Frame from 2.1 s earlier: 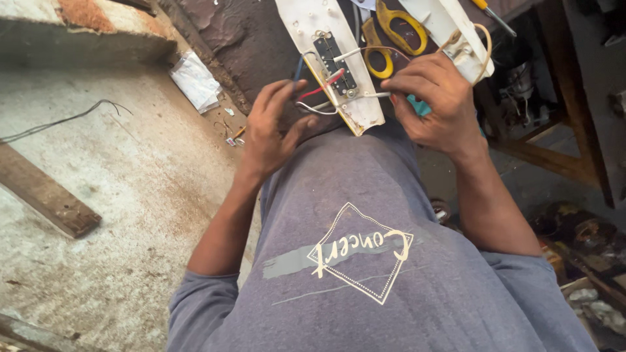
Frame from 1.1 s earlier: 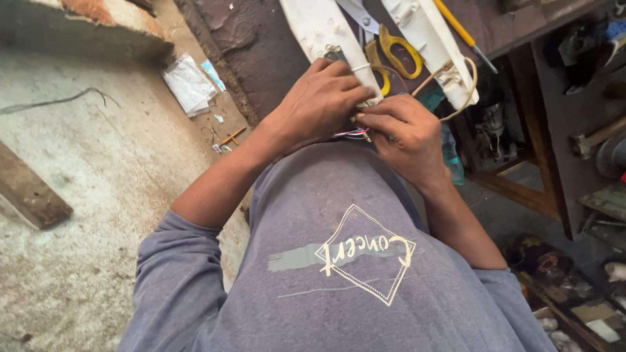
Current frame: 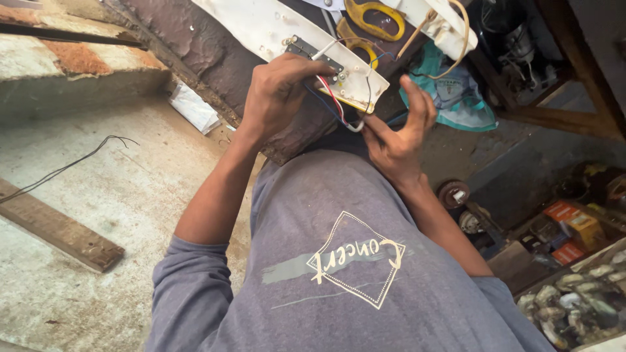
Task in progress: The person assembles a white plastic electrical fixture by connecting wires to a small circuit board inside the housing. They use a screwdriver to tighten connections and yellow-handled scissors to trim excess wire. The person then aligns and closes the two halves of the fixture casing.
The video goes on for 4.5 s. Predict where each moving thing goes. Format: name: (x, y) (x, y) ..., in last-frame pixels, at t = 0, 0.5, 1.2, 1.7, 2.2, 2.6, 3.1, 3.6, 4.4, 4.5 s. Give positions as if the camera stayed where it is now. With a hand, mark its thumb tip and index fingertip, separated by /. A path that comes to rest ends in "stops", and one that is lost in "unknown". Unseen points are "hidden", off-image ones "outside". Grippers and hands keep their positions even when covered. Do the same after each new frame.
white casing half with black switch board: (284, 37) (261, 57) (248, 59) (249, 61) (250, 57) (250, 59) (246, 64) (249, 52) (252, 58) (254, 56)
yellow-handled scissors: (354, 16) (354, 16) (315, 10) outside outside outside stops
grey cable with coloured wire ends: (354, 127) (341, 127) (341, 127) (341, 127) (341, 127) (341, 128) (338, 130) (337, 136) (329, 136) (328, 137)
left hand: (308, 78)/(328, 65) (295, 97)/(307, 86) (295, 102)/(303, 90) (295, 106)/(299, 90) (291, 103)/(292, 87) (287, 100)/(289, 84) (283, 114)/(288, 88) (293, 77)/(293, 61) (281, 102)/(282, 69) (284, 95)/(288, 65)
right hand: (363, 124)/(364, 113) (386, 95)/(383, 88) (341, 46)/(345, 12) outside outside (349, 91)/(324, 55) (346, 92)/(324, 58) (326, 81)/(320, 74) (310, 78)/(303, 70) (311, 80)/(306, 70)

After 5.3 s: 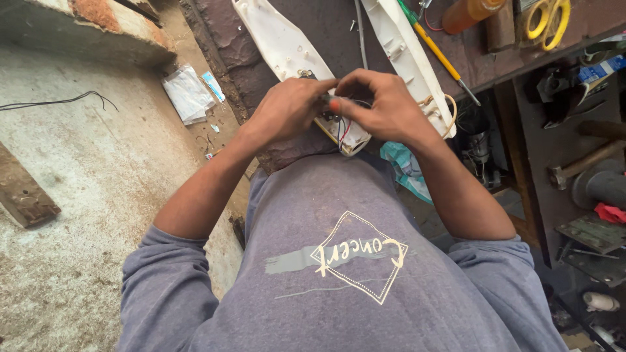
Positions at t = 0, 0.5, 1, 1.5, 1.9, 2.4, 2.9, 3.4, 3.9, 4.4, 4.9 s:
white casing half with black switch board: (298, 63) (292, 59) (300, 65) (296, 62) (294, 63) (292, 63) (305, 51) (303, 43) (325, 36) (312, 40) (314, 44)
grey cable with coloured wire ends: (346, 135) (346, 128) (347, 126) (334, 103) (352, 108) (358, 114) (373, 131) (374, 131) (400, 114) (371, 115) (377, 115)
left hand: (327, 106)/(336, 84) (305, 103)/(326, 70) (328, 107)/(338, 72) (328, 108)/(333, 80) (330, 104)/(330, 91) (332, 98)/(336, 88) (336, 93)/(344, 82) (337, 94)/(342, 83) (358, 89)/(365, 78) (343, 95)/(355, 80) (346, 99)/(356, 85)
right hand: (338, 102)/(340, 91) (341, 99)/(333, 86) (339, 101)/(337, 88) (335, 105)/(334, 92) (340, 111)/(346, 80) (346, 124)/(363, 92) (354, 131)/(385, 97) (367, 150)/(379, 131) (397, 126)/(397, 120) (359, 135)/(359, 126) (366, 135)/(367, 131)

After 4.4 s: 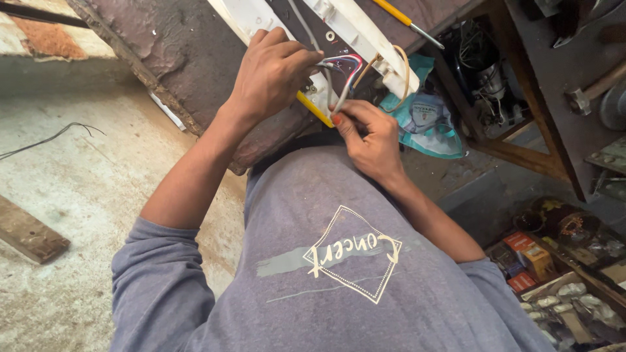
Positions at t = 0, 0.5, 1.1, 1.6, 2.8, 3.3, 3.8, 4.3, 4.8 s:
white casing half with black switch board: (262, 22) (265, 26) (265, 25) (262, 21) (260, 31) (256, 32) (254, 31) (253, 36) (250, 35)
grey cable with coloured wire ends: (346, 90) (353, 89) (331, 83) (320, 81) (327, 89) (320, 70) (321, 73) (319, 80) (318, 73)
left hand: (311, 75)/(320, 56) (314, 78)/(321, 61) (311, 78)/(319, 62) (306, 74)/(314, 63) (304, 82)/(302, 70) (306, 79)/(309, 61) (305, 76)/(306, 62) (302, 80)/(304, 60) (297, 80)/(307, 59)
right hand: (333, 116)/(332, 105) (343, 114)/(343, 109) (322, 108)/(329, 94) (317, 113)/(314, 102) (324, 121)/(330, 102) (325, 101)/(323, 91) (312, 97)/(325, 78) (337, 110)/(325, 87) (325, 103)/(321, 89)

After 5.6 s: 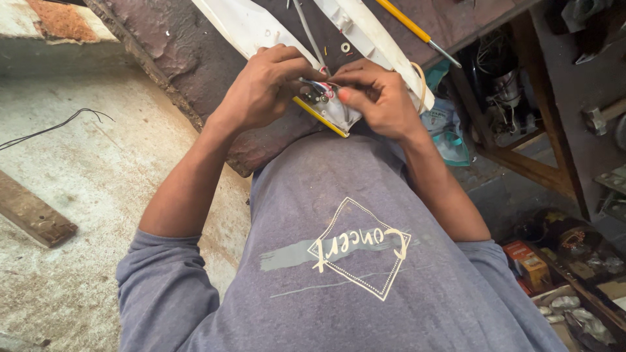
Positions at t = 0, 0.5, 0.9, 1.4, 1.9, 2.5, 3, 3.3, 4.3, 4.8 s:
white casing half with black switch board: (264, 37) (265, 40) (265, 41) (268, 40) (270, 40) (264, 40) (265, 45) (269, 44) (275, 42) (280, 39)
grey cable with coloured wire ends: (327, 88) (324, 98) (325, 86) (331, 99) (329, 102) (323, 84) (359, 88) (346, 86) (327, 88) (338, 91)
left hand: (295, 84)/(318, 76) (297, 89)/(318, 84) (291, 93)/(316, 85) (293, 93)/(318, 87) (294, 95)/(317, 90) (301, 94)/(323, 86) (302, 98)/(321, 89) (303, 98)/(321, 90) (304, 98)/(323, 95) (305, 96)/(325, 96)
right hand: (346, 92)/(335, 83) (325, 91)/(318, 70) (331, 71)/(324, 62) (343, 77)/(335, 61) (324, 81)/(314, 68) (319, 71)/(320, 60) (351, 87)/(357, 68) (345, 98)/(351, 70) (348, 103)/(333, 90) (347, 100)/(343, 68)

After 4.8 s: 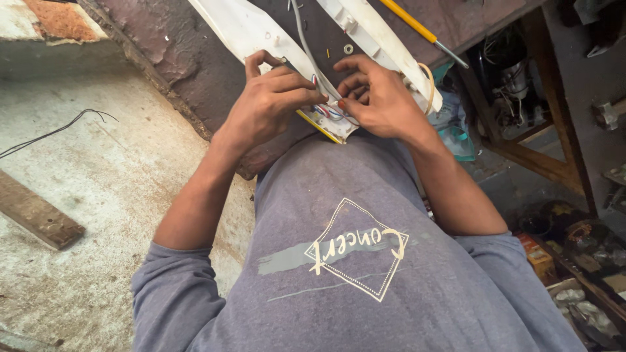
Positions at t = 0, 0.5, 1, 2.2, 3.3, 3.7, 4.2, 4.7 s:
white casing half with black switch board: (272, 45) (276, 44) (286, 51) (288, 44) (303, 50) (303, 46) (305, 47) (312, 48)
grey cable with coloured wire ends: (333, 94) (332, 92) (330, 99) (317, 83) (329, 91) (328, 86) (333, 87) (341, 87)
left hand: (300, 101)/(319, 100) (300, 96)/(322, 98) (294, 103)/(315, 103) (312, 95)/(312, 61) (313, 88)/(316, 90) (318, 91)/(311, 74) (319, 93)/(313, 80) (324, 87)/(324, 75)
right hand: (342, 103)/(337, 71) (343, 100)/(336, 82) (338, 115)/(330, 87) (322, 103)/(312, 86) (338, 91)/(325, 73) (325, 97)/(317, 73) (330, 97)/(327, 75) (351, 81)/(341, 74)

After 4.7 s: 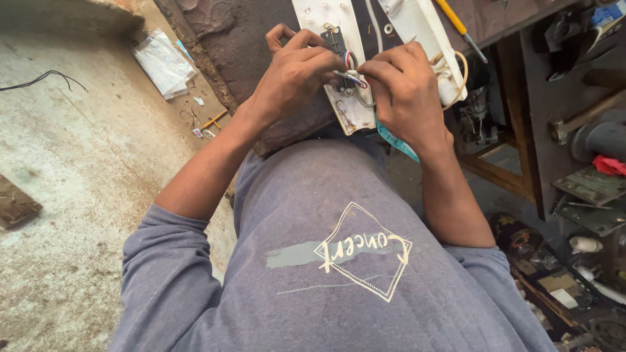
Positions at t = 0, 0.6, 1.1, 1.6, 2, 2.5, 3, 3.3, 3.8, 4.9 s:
grey cable with coloured wire ends: (358, 82) (350, 82) (343, 76) (348, 80) (357, 87) (361, 91) (340, 75) (345, 75) (347, 79) (344, 71)
left hand: (338, 80)/(341, 67) (342, 85)/(334, 82) (340, 86)/(339, 70) (337, 89)/(342, 78) (337, 86)/(334, 81) (340, 85)/(337, 81) (337, 81)/(334, 71) (340, 89)/(339, 70) (340, 85)/(347, 71) (336, 86)/(338, 46)
right hand: (370, 78)/(363, 69) (363, 88)/(357, 79) (348, 101)/(345, 83) (353, 90)/(352, 82) (355, 97)/(357, 70) (372, 84)/(364, 73) (349, 93)/(342, 75) (351, 84)/(353, 83) (348, 90)/(349, 90) (346, 85)/(344, 77)

